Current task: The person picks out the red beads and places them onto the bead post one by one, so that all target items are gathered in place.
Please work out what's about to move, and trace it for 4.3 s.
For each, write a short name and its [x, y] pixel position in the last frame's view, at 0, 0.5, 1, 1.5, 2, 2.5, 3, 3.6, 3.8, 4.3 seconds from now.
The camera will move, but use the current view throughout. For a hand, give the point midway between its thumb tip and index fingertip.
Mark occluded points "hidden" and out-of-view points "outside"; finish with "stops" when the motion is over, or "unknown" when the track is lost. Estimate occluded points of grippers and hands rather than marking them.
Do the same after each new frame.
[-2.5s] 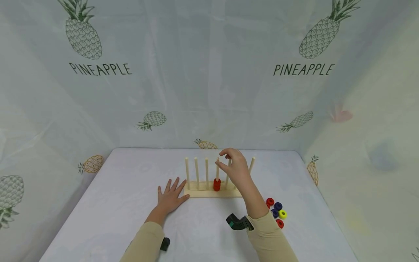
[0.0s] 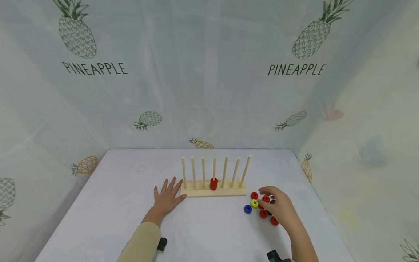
red bead: [274, 221] [274, 221] [274, 221] [274, 221] [275, 220] [275, 221] [273, 218] [261, 209] [257, 205] [247, 198]
right hand: [261, 199] [269, 208] [278, 217] [278, 221] [278, 224] [277, 224] [275, 222] [262, 212] [259, 207] [248, 200]

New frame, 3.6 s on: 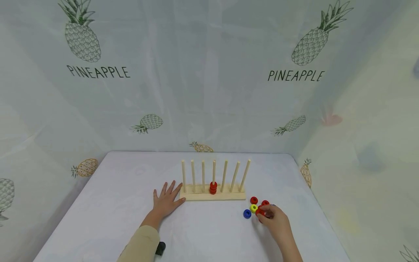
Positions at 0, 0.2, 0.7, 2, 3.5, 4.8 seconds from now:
red bead: [261, 213] [257, 208] [247, 201] [224, 178] [218, 158] [215, 159]
right hand: [261, 216] [258, 211] [248, 204] [224, 181] [218, 160] [215, 161]

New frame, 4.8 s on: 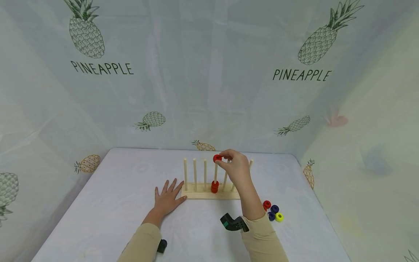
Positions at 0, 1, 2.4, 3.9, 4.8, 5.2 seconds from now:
red bead: [217, 159] [216, 164] [216, 180] stops
right hand: [218, 160] [217, 162] [232, 171] [255, 201] [268, 213] [270, 217]

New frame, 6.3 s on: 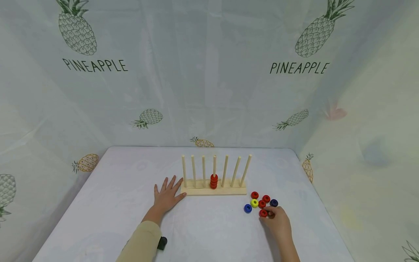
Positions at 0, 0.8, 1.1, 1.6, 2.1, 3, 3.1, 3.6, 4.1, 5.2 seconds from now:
red bead: [263, 213] [263, 212] [263, 211] [258, 208] [250, 206] [237, 200] [236, 199] [233, 192] [228, 184] [223, 164]
right hand: [265, 218] [265, 217] [265, 215] [259, 213] [251, 209] [236, 204] [236, 203] [232, 195] [227, 187] [221, 167]

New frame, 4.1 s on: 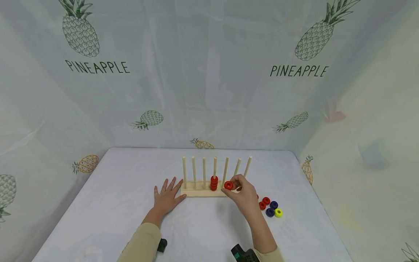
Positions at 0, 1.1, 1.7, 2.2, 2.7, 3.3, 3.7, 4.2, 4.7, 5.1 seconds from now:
red bead: [228, 186] [223, 166] [219, 158] [217, 156] [217, 155] [216, 155] [216, 156] [215, 157] [215, 161] [215, 176]
right hand: [227, 189] [222, 168] [218, 160] [216, 158] [216, 157] [216, 158] stops

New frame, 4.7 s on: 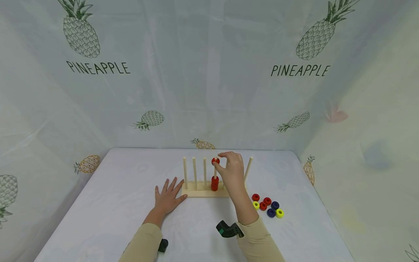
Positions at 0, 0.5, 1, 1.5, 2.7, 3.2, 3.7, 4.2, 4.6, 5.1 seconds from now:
red bead: [215, 162] [215, 176] stops
right hand: [217, 161] [218, 161] [222, 164] [229, 171] [254, 190] [262, 197] [268, 203] [270, 208] stops

